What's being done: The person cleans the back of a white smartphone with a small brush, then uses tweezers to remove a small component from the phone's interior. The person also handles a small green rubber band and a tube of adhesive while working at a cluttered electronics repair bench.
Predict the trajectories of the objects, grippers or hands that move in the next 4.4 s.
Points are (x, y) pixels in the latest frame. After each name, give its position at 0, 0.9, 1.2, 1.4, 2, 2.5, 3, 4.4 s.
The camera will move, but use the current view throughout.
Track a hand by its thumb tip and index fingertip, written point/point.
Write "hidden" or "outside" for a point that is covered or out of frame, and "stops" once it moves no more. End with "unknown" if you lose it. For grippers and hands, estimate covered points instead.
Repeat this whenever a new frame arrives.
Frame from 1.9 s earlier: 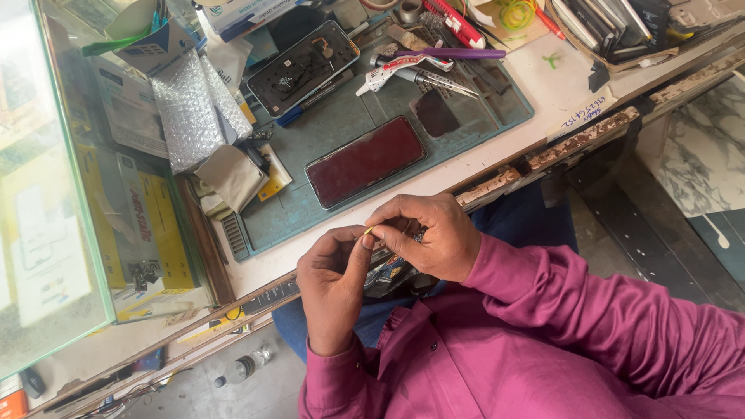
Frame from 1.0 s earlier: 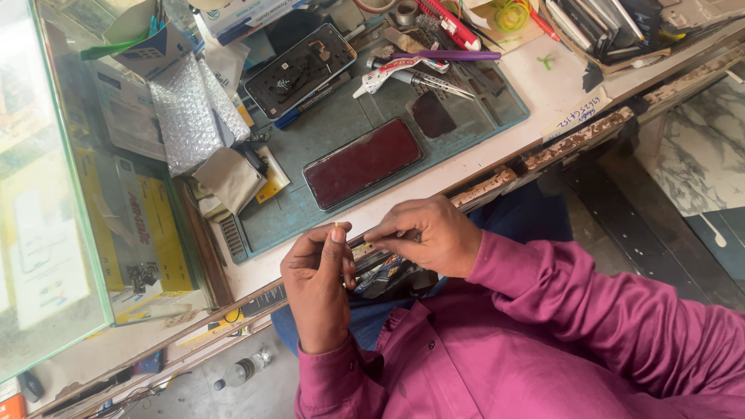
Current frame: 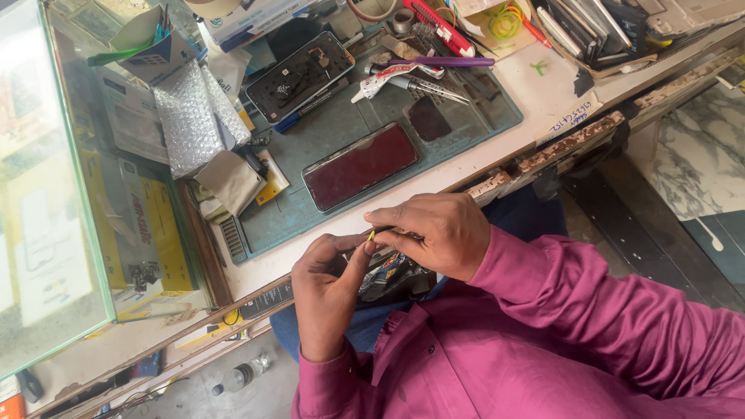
yellow rubber band: (371, 235) (384, 245) (387, 243) (388, 242) (389, 241) (395, 244) (401, 245) (390, 260)
left hand: (371, 246)/(368, 239) (387, 254)/(383, 251) (392, 251)/(385, 248) (392, 252)/(389, 256) (389, 248)/(384, 249) (394, 257)/(392, 254) (400, 255)/(394, 250) (387, 271)/(383, 270)
right hand: (379, 239)/(371, 212) (392, 248)/(386, 237) (396, 247)/(393, 238) (397, 253)/(395, 240) (395, 243)/(400, 257) (410, 253)/(403, 238) (411, 259)/(421, 248) (397, 261)/(396, 265)

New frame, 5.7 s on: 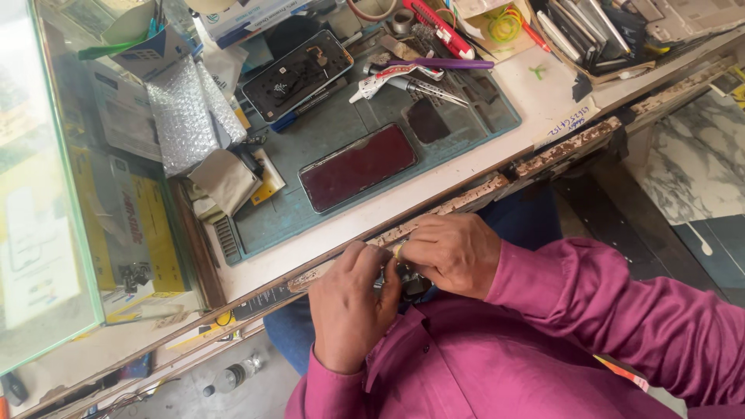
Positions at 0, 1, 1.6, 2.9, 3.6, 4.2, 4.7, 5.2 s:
yellow rubber band: (397, 253) (410, 281) (409, 285) (405, 305) (402, 284) (402, 289) (396, 281) (381, 260)
left hand: (393, 264)/(386, 262) (398, 289)/(394, 282) (399, 294)/(400, 284) (405, 306)/(409, 302) (396, 286)/(398, 280) (396, 294)/(396, 286) (390, 285)/(392, 279) (372, 268)/(373, 268)
right hand: (415, 263)/(413, 256) (406, 297)/(429, 280) (409, 303)/(424, 292) (406, 317)/(416, 300) (407, 288)/(411, 274) (405, 295)/(410, 283) (395, 291)/(411, 280) (388, 277)/(369, 242)

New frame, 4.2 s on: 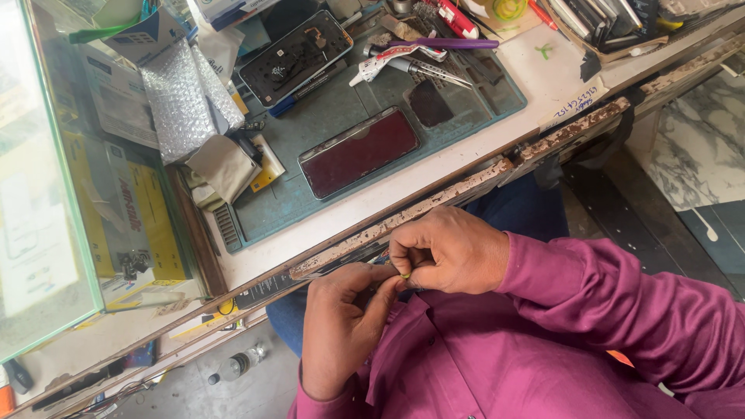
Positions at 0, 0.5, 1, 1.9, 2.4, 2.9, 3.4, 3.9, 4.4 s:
yellow rubber band: (405, 276) (399, 268) (384, 247) (371, 260) (376, 255) (383, 254) (386, 256) (391, 258) (391, 264)
left hand: (399, 281)/(399, 273) (393, 272)/(395, 266) (375, 255)/(376, 255) (372, 263)/(369, 263) (366, 257)/(362, 257) (389, 267)/(380, 273) (381, 264)/(375, 262) (387, 263)/(380, 259) (384, 268)/(381, 263)
right hand: (408, 283)/(413, 270) (398, 278)/(414, 267) (391, 264)/(372, 229) (386, 263)/(365, 240) (388, 261)/(388, 257) (400, 253)/(384, 240) (393, 268)/(403, 258) (397, 268)/(408, 258) (388, 279)/(413, 264)

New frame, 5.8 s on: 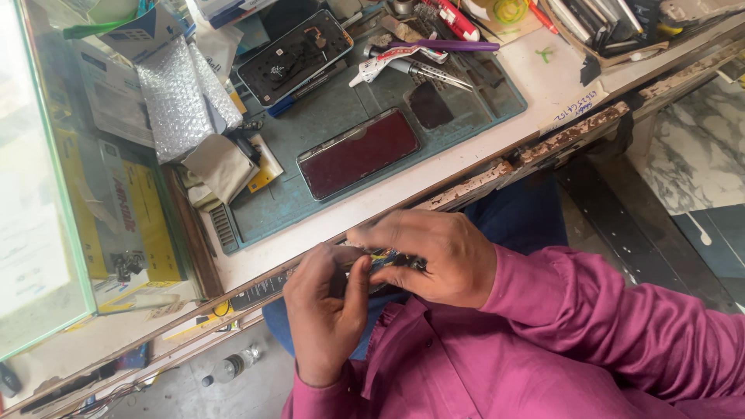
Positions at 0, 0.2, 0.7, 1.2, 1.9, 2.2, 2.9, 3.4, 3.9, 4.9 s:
yellow rubber band: (377, 257) (370, 259) (354, 265) (368, 259) (378, 254) (382, 253) (373, 269) (367, 281) (502, 75) hidden
left hand: (365, 257)/(357, 260) (370, 261)/(361, 265) (318, 262)/(312, 271) (333, 262)/(326, 270) (368, 258)/(366, 257) (381, 262)/(375, 246) (379, 272)/(373, 275) (384, 267)/(374, 270) (376, 270)/(368, 263) (394, 268)/(387, 255)
right hand: (378, 278)/(360, 232) (374, 276)/(360, 248) (392, 270)/(397, 261) (408, 259)/(410, 251) (392, 257)/(391, 242) (395, 252)/(396, 241) (395, 273)/(392, 261) (395, 265)/(405, 253) (520, 68)/(523, 61) (481, 125)/(474, 118)

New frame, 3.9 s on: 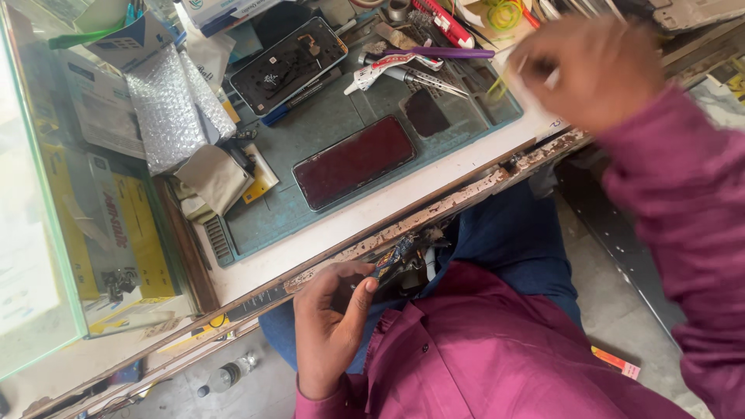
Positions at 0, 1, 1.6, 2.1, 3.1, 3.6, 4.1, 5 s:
metal tweezers: (436, 84) (436, 84) (436, 84) (436, 84) (436, 84) (436, 84) (436, 84) (461, 86)
left hand: (374, 279)/(366, 272) (393, 276)/(386, 264) (357, 265)/(357, 261) (349, 267)/(353, 270) (355, 269)/(347, 257) (350, 271)/(350, 257) (323, 230)/(316, 222) (353, 196)/(314, 151)
right hand: (516, 75)/(518, 68) (478, 132)/(471, 125) (374, 267)/(368, 256) (375, 266)/(366, 251) (376, 273)/(368, 254) (519, 57)/(532, 33) (463, 112)/(467, 95) (485, 107)/(482, 87)

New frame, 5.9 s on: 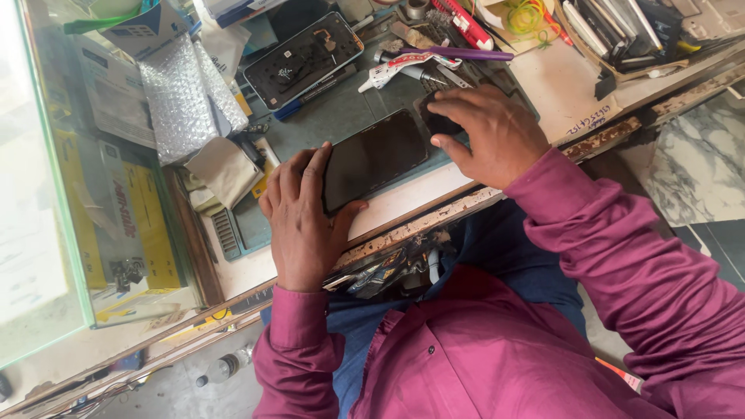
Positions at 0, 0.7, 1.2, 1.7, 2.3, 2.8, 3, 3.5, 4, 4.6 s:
white smartphone with dark screen: (372, 161) (369, 171) (364, 189) (355, 183) (319, 214) (356, 226) (353, 227) (349, 220) (327, 178) (331, 180)
thin dark pry card: (438, 116) (438, 116) (438, 116) (438, 116) (438, 116) (431, 124) (431, 123) (435, 131) (404, 160) (399, 164)
left hand: (365, 206)/(324, 145) (338, 202)/(303, 161) (317, 208)/(314, 194) (303, 198)/(280, 167) (316, 213)/(293, 166) (315, 216)/(369, 196) (329, 209)/(342, 190) (340, 209)/(331, 183) (322, 162)/(284, 143) (343, 176)/(278, 135)
right hand: (437, 140)/(435, 105) (420, 164)/(430, 140) (426, 183)/(431, 166) (432, 189)/(433, 185) (401, 246)/(399, 212) (421, 143)/(421, 104) (434, 136)/(422, 97) (442, 146)/(432, 80) (397, 157)/(397, 148) (381, 175)/(382, 155)

